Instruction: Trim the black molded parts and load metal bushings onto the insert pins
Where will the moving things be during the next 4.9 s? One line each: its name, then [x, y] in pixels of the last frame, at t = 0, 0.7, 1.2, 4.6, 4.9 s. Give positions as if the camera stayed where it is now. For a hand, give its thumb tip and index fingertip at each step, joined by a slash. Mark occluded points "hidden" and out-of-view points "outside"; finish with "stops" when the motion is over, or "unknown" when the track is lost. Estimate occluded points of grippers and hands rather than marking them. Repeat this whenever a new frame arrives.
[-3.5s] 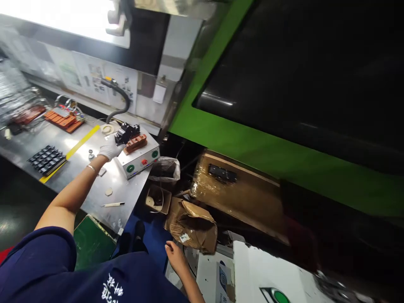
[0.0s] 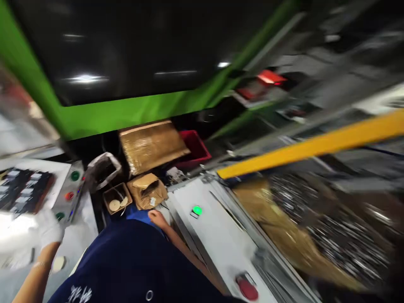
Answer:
right hand: [141, 212]/[142, 212] [199, 261]/[189, 251] outside outside [316, 219]/[301, 204]

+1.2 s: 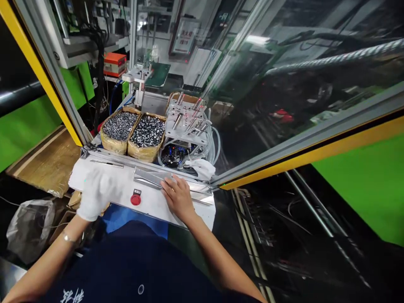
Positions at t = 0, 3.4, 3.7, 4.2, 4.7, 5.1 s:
handful of metal bushings: hidden hidden hidden [127, 125] [135, 136] [143, 148]
left hand: [109, 184]/[101, 170] [88, 172]/[94, 172] [86, 169]/[90, 168] [109, 135]/[111, 133] [135, 128]/[140, 123] [146, 139]/[148, 137]
right hand: [163, 190]/[160, 183] [125, 75]/[126, 83] [126, 131]/[122, 129] [126, 130]/[124, 130] [136, 136]/[133, 138] [196, 116]/[203, 122]

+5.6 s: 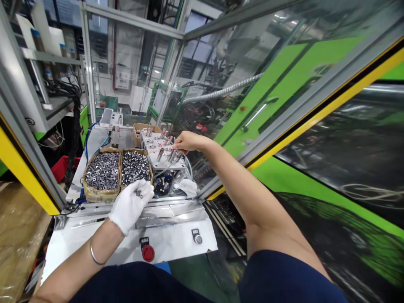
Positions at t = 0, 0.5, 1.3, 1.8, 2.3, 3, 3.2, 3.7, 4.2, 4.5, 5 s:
handful of metal bushings: [139, 194] [137, 193] [135, 186] [134, 184] [126, 188] [126, 185] [128, 185] [125, 187] [125, 182] [124, 169] hidden
left hand: [139, 182]/[142, 181] [138, 182]/[141, 180] [124, 174]/[136, 174] [127, 174]/[136, 169] [122, 177]/[128, 174] [127, 176]/[129, 171] [127, 176]/[129, 172] [124, 173]/[127, 174] [126, 167]/[130, 174] [125, 161]/[127, 169] [114, 166]/[115, 155]
right hand: [173, 148]/[177, 153] [175, 148]/[176, 148] [139, 191]/[139, 190] [138, 184]/[137, 188] [170, 137]/[169, 138] [172, 132]/[169, 135] [169, 129]/[165, 130] [167, 133]/[164, 134] unknown

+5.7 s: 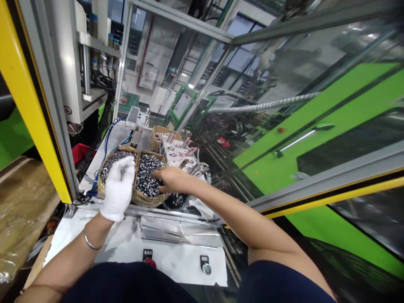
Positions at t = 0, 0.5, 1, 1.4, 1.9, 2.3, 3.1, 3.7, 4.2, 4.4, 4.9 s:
handful of metal bushings: [156, 175] [141, 175] [151, 175] [150, 175] [152, 176] [148, 180] [153, 178] [150, 181] [149, 176] [150, 176] [152, 181]
left hand: [133, 167]/[132, 159] [141, 167]/[143, 164] [158, 173]/[156, 167] [146, 165]/[154, 166] [155, 171]/[157, 168] [150, 166]/[154, 167] [157, 172]/[159, 168] [155, 170]/[159, 172] [149, 161]/[152, 170] [149, 159]/[150, 172] [154, 172]/[158, 170]
right hand: [161, 189]/[155, 181] [157, 170]/[154, 169] [176, 142]/[173, 145] [178, 145]/[177, 146] [177, 148]/[174, 149] [173, 147]/[172, 145] [181, 141]/[176, 143] [180, 145]/[177, 145] [156, 165]/[155, 165] [152, 173]/[152, 174] [181, 154]/[179, 155]

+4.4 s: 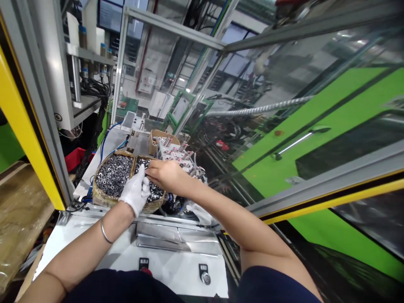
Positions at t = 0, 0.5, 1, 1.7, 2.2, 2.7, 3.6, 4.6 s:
left hand: [143, 163]/[145, 176] [149, 177]/[152, 174] [151, 165]/[152, 178] [155, 176]/[154, 173] [147, 173]/[150, 171] [140, 168]/[145, 167] [154, 179]/[155, 173] unknown
right hand: [147, 178]/[147, 179] [177, 157]/[175, 159] [171, 157]/[170, 157] [174, 155]/[173, 158] [182, 156]/[181, 158] unknown

